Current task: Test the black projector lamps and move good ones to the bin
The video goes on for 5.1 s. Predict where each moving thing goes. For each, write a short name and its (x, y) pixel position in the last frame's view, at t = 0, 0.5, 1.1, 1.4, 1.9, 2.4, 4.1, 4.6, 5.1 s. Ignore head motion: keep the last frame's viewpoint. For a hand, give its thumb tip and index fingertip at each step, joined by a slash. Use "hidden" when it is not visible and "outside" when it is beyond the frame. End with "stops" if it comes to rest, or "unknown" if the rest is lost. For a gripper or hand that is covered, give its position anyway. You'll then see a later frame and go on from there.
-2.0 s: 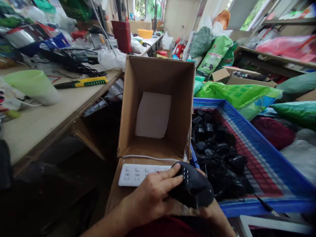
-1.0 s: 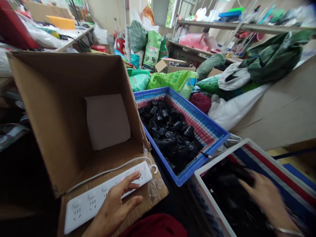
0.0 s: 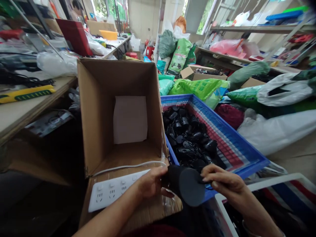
black projector lamp: (186, 184) (168, 191) (157, 188) (160, 196) (145, 166) (134, 156) (144, 163) (145, 164) (146, 166)
left hand: (168, 166)/(174, 170) (161, 195)/(158, 164) (154, 205)/(160, 202) (148, 195)/(150, 191) (122, 174)/(120, 164) (111, 172)/(108, 159) (122, 173)/(120, 158) (122, 176)/(121, 159) (126, 178)/(122, 163)
right hand: (212, 181)/(206, 182) (168, 213)/(172, 175) (160, 207)/(165, 169) (202, 181)/(196, 173) (181, 173)/(180, 169) (153, 177)/(154, 174) unknown

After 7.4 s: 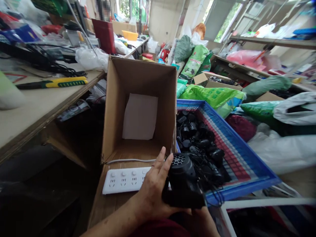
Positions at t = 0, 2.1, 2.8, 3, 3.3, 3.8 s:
black projector lamp: hidden hidden (226, 193) (205, 187) (195, 183) (179, 193)
left hand: (189, 218)/(172, 157) (164, 176)/(161, 168) (192, 173)/(201, 190) (189, 173)/(198, 183) (186, 181)/(179, 167) (166, 195)/(169, 183)

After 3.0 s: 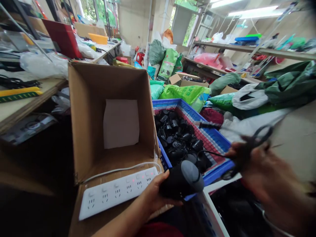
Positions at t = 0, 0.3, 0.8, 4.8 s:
black projector lamp: (182, 180) (175, 179) (162, 193) (125, 163)
left hand: (169, 170)/(179, 178) (166, 179)/(160, 167) (148, 199)/(150, 187) (112, 176)/(102, 171)
right hand: (249, 152)/(240, 144) (182, 189)/(187, 162) (184, 174)/(189, 170) unknown

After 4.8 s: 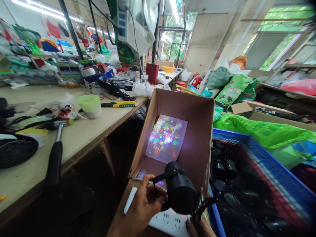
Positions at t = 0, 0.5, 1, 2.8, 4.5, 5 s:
black projector lamp: (181, 189) (184, 191) (197, 215) outside hidden hidden
left hand: (167, 195)/(158, 182) (169, 203)/(163, 188) outside/(195, 233) outside/(191, 215) outside/(200, 221) outside/(199, 219)

